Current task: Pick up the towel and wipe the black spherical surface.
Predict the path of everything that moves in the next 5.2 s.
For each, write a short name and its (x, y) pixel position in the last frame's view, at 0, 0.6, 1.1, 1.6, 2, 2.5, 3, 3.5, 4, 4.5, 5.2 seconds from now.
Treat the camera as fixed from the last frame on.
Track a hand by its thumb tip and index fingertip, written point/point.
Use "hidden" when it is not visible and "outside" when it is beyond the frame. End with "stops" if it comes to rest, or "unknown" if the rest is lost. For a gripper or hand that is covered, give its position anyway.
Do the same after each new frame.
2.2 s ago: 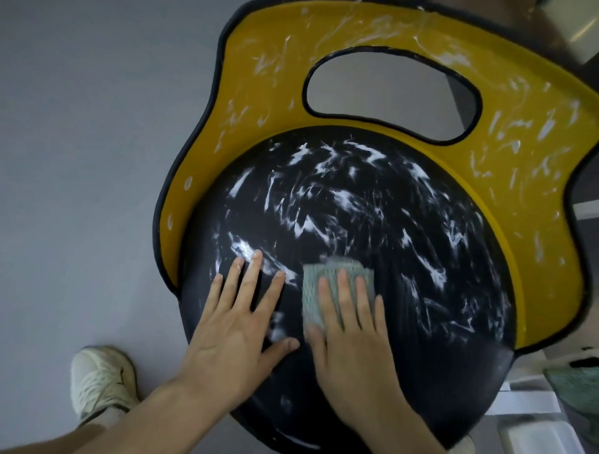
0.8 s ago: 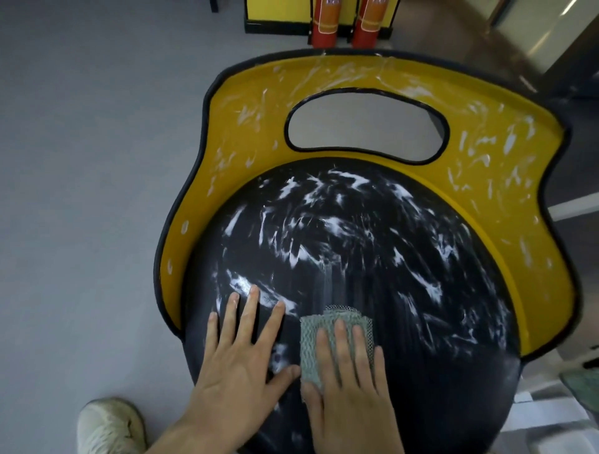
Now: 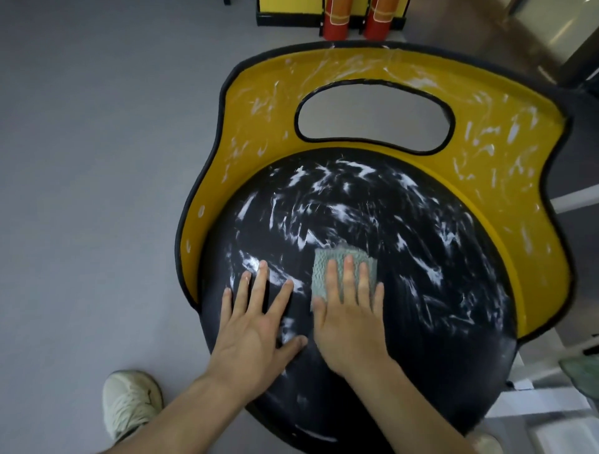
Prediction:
small green mesh towel: (344, 279) (350, 319) (351, 319) (349, 335) (338, 305) (349, 253) (344, 307) (345, 296) (349, 290) (338, 278) (323, 225)
right hand: (321, 293)/(336, 258) (323, 344)/(338, 308) (325, 346)/(339, 309) (327, 362)/(337, 331) (315, 322)/(328, 281) (324, 256)/(339, 228) (325, 318)/(327, 283) (326, 307)/(332, 270) (328, 304)/(335, 268) (319, 290)/(325, 256) (308, 233)/(310, 208)

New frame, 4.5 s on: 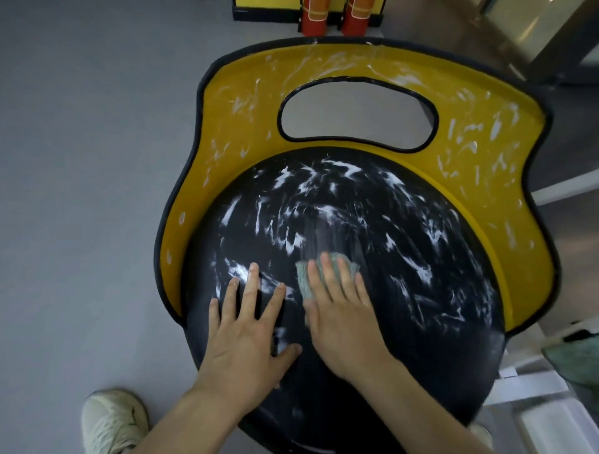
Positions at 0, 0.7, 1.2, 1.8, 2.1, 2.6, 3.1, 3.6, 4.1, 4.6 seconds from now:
small green mesh towel: (329, 283) (311, 228) (309, 227) (296, 230) (316, 295) (307, 278) (306, 275) (302, 275) (300, 275) (300, 292)
left hand: (302, 336)/(281, 273) (298, 335)/(279, 275) (299, 336)/(280, 275) (300, 336)/(282, 274) (299, 336)/(282, 274) (301, 338)/(282, 277) (298, 341)/(287, 281) (300, 341)/(293, 285) (299, 340)/(300, 292) (277, 332)/(286, 290)
right hand: (310, 296)/(315, 260) (296, 237)/(298, 210) (297, 237)/(294, 204) (291, 242)/(282, 212) (314, 321)/(299, 286) (310, 308)/(294, 268) (310, 297)/(291, 259) (307, 299)/(285, 262) (308, 304)/(283, 263) (303, 322)/(283, 284)

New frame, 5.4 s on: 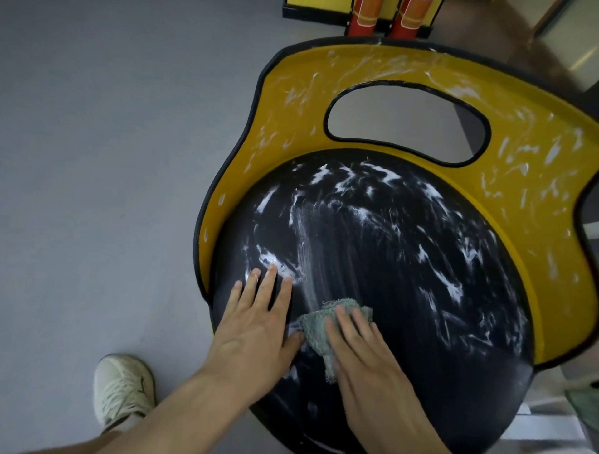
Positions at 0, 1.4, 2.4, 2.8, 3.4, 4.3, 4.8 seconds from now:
small green mesh towel: (336, 333) (329, 311) (317, 265) (325, 268) (325, 289) (319, 240) (332, 332)
left hand: (306, 320)/(288, 261) (295, 324)/(286, 269) (296, 323)/(286, 273) (296, 323)/(286, 272) (296, 323)/(288, 269) (282, 312)/(285, 270) (274, 312)/(284, 269)
right hand: (339, 358)/(328, 322) (328, 375)/(306, 311) (316, 288)/(302, 243) (324, 283)/(305, 243) (321, 315)/(304, 267) (305, 256)/(302, 218) (310, 357)/(309, 324)

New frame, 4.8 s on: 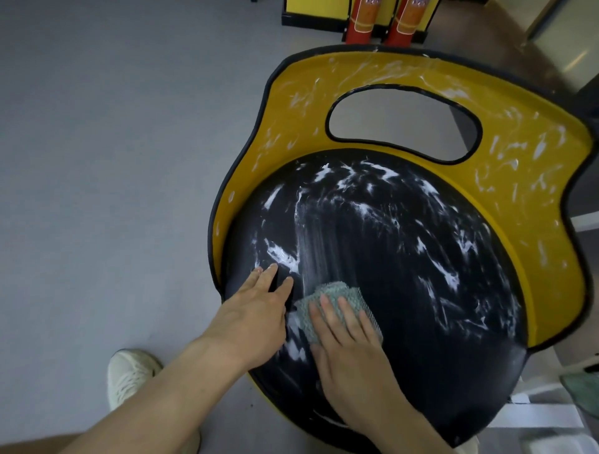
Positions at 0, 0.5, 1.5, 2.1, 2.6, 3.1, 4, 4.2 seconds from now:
small green mesh towel: (337, 318) (328, 271) (333, 290) (317, 198) (328, 342) (319, 308) (330, 307) (333, 312)
left hand: (283, 300)/(291, 260) (288, 297)/(293, 259) (287, 300)/(293, 260) (291, 303)/(292, 260) (280, 314)/(285, 270) (291, 336)/(275, 270) (305, 324)/(324, 301) (306, 327)/(310, 321)
right hand: (317, 340)/(315, 312) (313, 284)/(308, 254) (323, 321)/(313, 286) (304, 209)/(300, 184) (318, 391)/(306, 350) (307, 347)/(304, 315) (338, 338)/(336, 335) (328, 350)/(337, 335)

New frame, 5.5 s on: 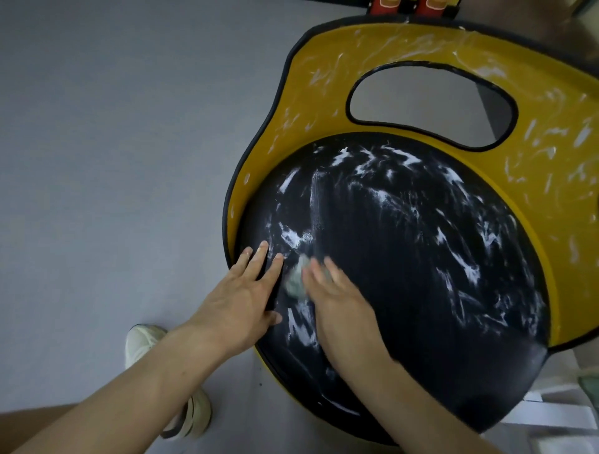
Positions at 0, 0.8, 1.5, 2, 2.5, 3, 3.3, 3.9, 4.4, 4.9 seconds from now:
small green mesh towel: (309, 280) (312, 309) (312, 303) (305, 280) (291, 238) (316, 299) (298, 280) (304, 346) (304, 342) (284, 208)
left hand: (285, 306)/(282, 241) (294, 312)/(281, 239) (294, 313)/(280, 239) (294, 316)/(274, 241) (297, 316)/(268, 248) (293, 347)/(272, 250) (291, 347)/(272, 250) (289, 346)/(272, 248) (287, 344)/(272, 247) (290, 337)/(266, 243)
right hand: (319, 318)/(305, 266) (327, 357)/(308, 308) (334, 345)/(307, 296) (315, 305)/(307, 273) (292, 253)/(289, 221) (325, 318)/(312, 284) (314, 305)/(294, 273) (319, 362)/(295, 340) (316, 361)/(297, 342) (293, 216)/(280, 202)

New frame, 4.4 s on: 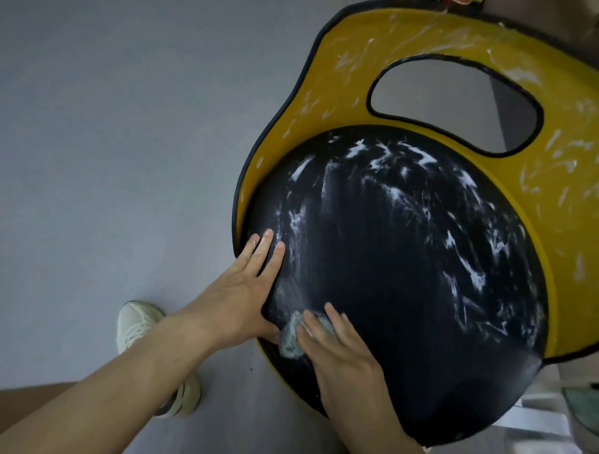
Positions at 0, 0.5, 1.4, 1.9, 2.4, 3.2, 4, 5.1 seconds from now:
small green mesh towel: (306, 335) (295, 197) (302, 266) (304, 237) (318, 217) (324, 156) (308, 150) (285, 264)
left hand: (290, 336)/(282, 237) (292, 329)/(276, 232) (294, 330)/(275, 232) (294, 329)/(276, 232) (296, 328)/(276, 233) (294, 329)/(280, 234) (296, 326)/(278, 232) (268, 311)/(263, 249)
right hand: (317, 355)/(298, 334) (304, 206)/(291, 190) (305, 283)/(302, 261) (297, 267)/(304, 225) (302, 248)/(320, 206) (298, 176)/(325, 144) (285, 169)/(308, 142) (277, 295)/(283, 254)

